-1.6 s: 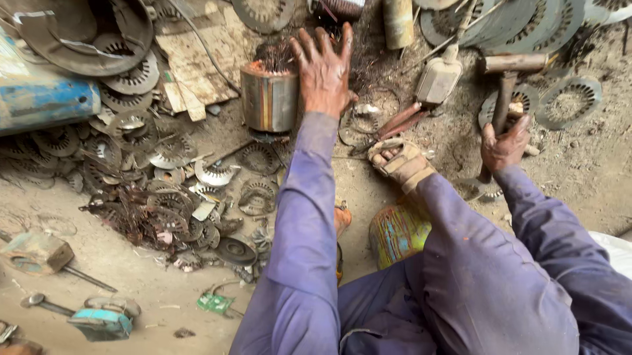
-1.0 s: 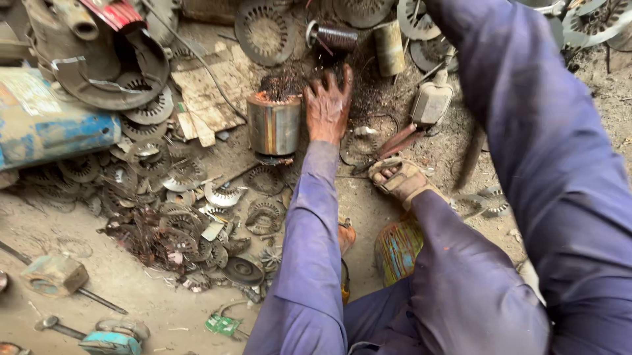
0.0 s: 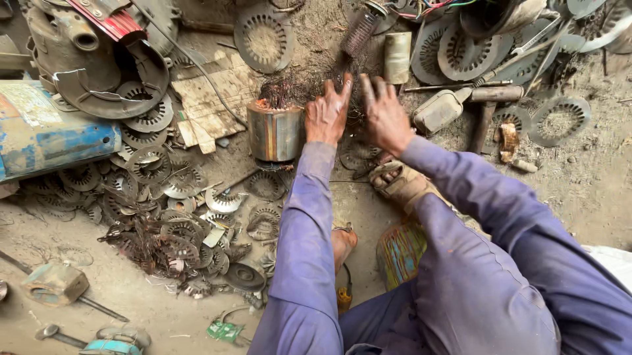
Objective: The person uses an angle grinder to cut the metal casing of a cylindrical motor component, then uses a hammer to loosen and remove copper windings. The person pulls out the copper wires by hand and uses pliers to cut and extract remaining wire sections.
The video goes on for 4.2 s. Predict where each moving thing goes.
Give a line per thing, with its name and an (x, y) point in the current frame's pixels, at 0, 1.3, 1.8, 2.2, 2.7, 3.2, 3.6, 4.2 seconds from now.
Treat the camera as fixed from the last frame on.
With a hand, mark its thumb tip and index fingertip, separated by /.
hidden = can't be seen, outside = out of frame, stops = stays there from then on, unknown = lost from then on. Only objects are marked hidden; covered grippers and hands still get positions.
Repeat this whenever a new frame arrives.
cylindrical motor stator with copper windings: (275, 130) (275, 130) (275, 130) (275, 130) (275, 130) (262, 114) (260, 121) (260, 121)
tangled bundle of dark copper wire: (354, 104) (363, 71) hidden hidden hidden hidden hidden hidden
small clump of copper wire scraps: hidden hidden (328, 111) (328, 111) (328, 111) (317, 119) (332, 132) (343, 130)
left hand: (333, 97)/(341, 72) (338, 78)/(333, 19) unknown
right hand: (372, 126)/(366, 74) (383, 103)/(369, 42) unknown

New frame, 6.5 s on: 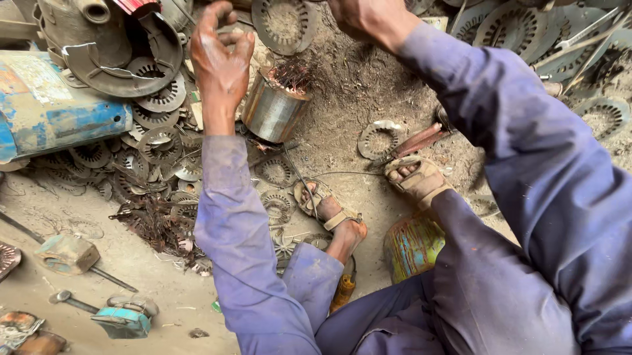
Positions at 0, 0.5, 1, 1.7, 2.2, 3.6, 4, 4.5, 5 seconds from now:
cylindrical motor stator with copper windings: (275, 105) (275, 105) (275, 105) (303, 111) (306, 110) (332, 127) (333, 126) (329, 127) (327, 127)
left hand: (245, 36)/(231, 7) (233, 70)/(218, 49) (279, 118)/(240, 76) (327, 130)/(280, 104) (326, 125)/(285, 106) (352, 131)/(324, 119) (356, 135)/(325, 121) (345, 148)/(306, 107) (340, 143)/(303, 101)

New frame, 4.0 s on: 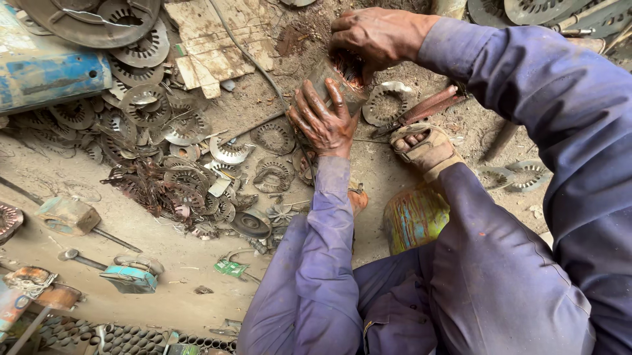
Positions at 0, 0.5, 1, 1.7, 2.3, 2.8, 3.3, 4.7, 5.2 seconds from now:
hammer with wooden handle: (506, 136) (506, 136) (506, 136) (506, 136) (506, 136) (506, 136) (543, 94) (380, 81) (460, 8)
left hand: (360, 97)/(326, 80) (347, 112)/(305, 64) (343, 106)/(302, 56) (355, 116)/(317, 74) (346, 102)/(325, 76) (364, 110)/(328, 73) (370, 93)/(334, 61) (362, 107)/(325, 72) (361, 110)/(323, 78)
right hand: (367, 83)/(329, 49) (396, 63)/(403, 25) (342, 119)/(345, 108) (461, 100)/(476, 89) (373, 67)/(357, 53) (513, 105)/(554, 98) (540, 119)/(550, 121) (406, 94)/(418, 89) (476, 38)/(498, 27)

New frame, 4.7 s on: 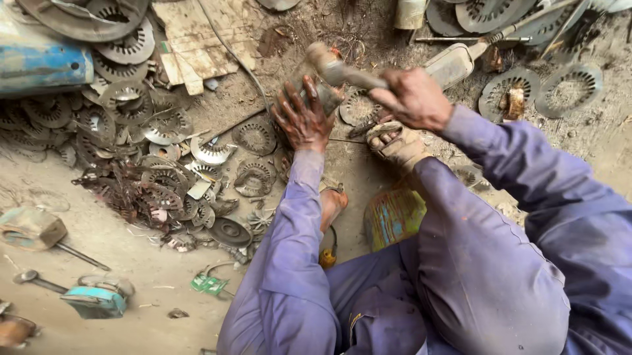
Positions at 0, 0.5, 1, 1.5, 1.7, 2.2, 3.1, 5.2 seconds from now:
cylindrical motor stator with copper windings: (315, 89) (314, 92) (313, 92) (313, 93) (315, 94) (314, 91) (305, 79) (306, 79)
hammer with wooden handle: (354, 76) (422, 17) (460, 20) stops
left hand: (339, 112)/(304, 76) (338, 114)/(302, 81) (328, 112)/(299, 82) (333, 120)/(300, 84) (332, 121)/(299, 84) (334, 118)/(299, 79) (326, 113)/(286, 54) (329, 109)/(284, 55)
right hand: (377, 91)/(388, 90) (435, 46)/(453, 39) (335, 80)/(319, 57) (363, 84)/(365, 75) (357, 65)/(365, 63) (340, 45)/(336, 37) (373, 55)/(379, 53) (377, 24)/(376, 17)

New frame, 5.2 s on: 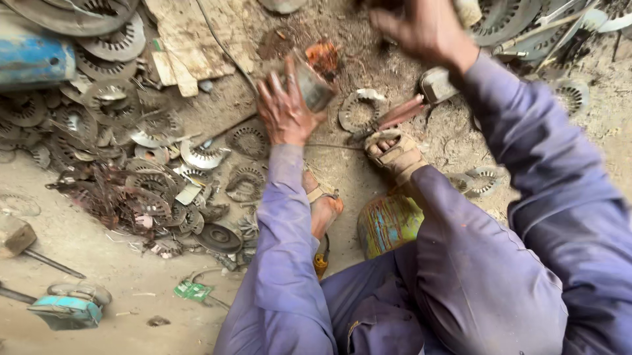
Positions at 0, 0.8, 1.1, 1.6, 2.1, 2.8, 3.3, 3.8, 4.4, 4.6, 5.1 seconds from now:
cylindrical motor stator with copper windings: (304, 83) (261, 71) (261, 71) (261, 71) (261, 71) (261, 71) (261, 71) (292, 74) (310, 86) (294, 96) (294, 96)
hammer with wooden handle: (486, 37) (486, 37) (515, 85) (504, 49) stops
yellow angle grinder: (320, 265) (320, 265) (320, 265) (320, 265) (320, 265) (320, 265) (320, 265) (320, 265) (320, 265) (313, 281) (301, 312)
left hand: (326, 114)/(282, 57) (335, 102)/(334, 91) (345, 112)/(340, 99) (356, 93)/(347, 61) (359, 75)/(359, 56) (371, 75)/(365, 68) (314, 75)/(290, 55) (315, 111)/(268, 69) (326, 122)/(294, 82) (261, 149)/(228, 109) (280, 280)/(278, 285)
right hand: (381, 31)/(379, 24) (445, 38)/(443, 13) (466, 63)/(471, 42) (384, 55)/(371, 21) (385, 65)/(375, 51) (378, 73)/(379, 73) unknown

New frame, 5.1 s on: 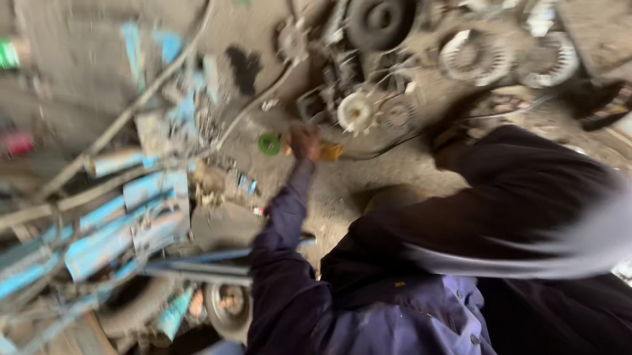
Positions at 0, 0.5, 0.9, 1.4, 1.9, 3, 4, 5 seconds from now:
cylindrical motor stator with copper windings: outside outside outside outside outside outside (620, 126) (622, 125)
yellow angle grinder: (301, 147) (307, 149) (453, 29) outside outside (616, 198) (631, 203) (595, 190)
left hand: (320, 110)/(301, 107) (338, 132)/(309, 127) (398, 38)/outside outside (568, 229)/(592, 218) (548, 133)/(621, 84) (538, 127)/(616, 73) (541, 130)/(610, 77)

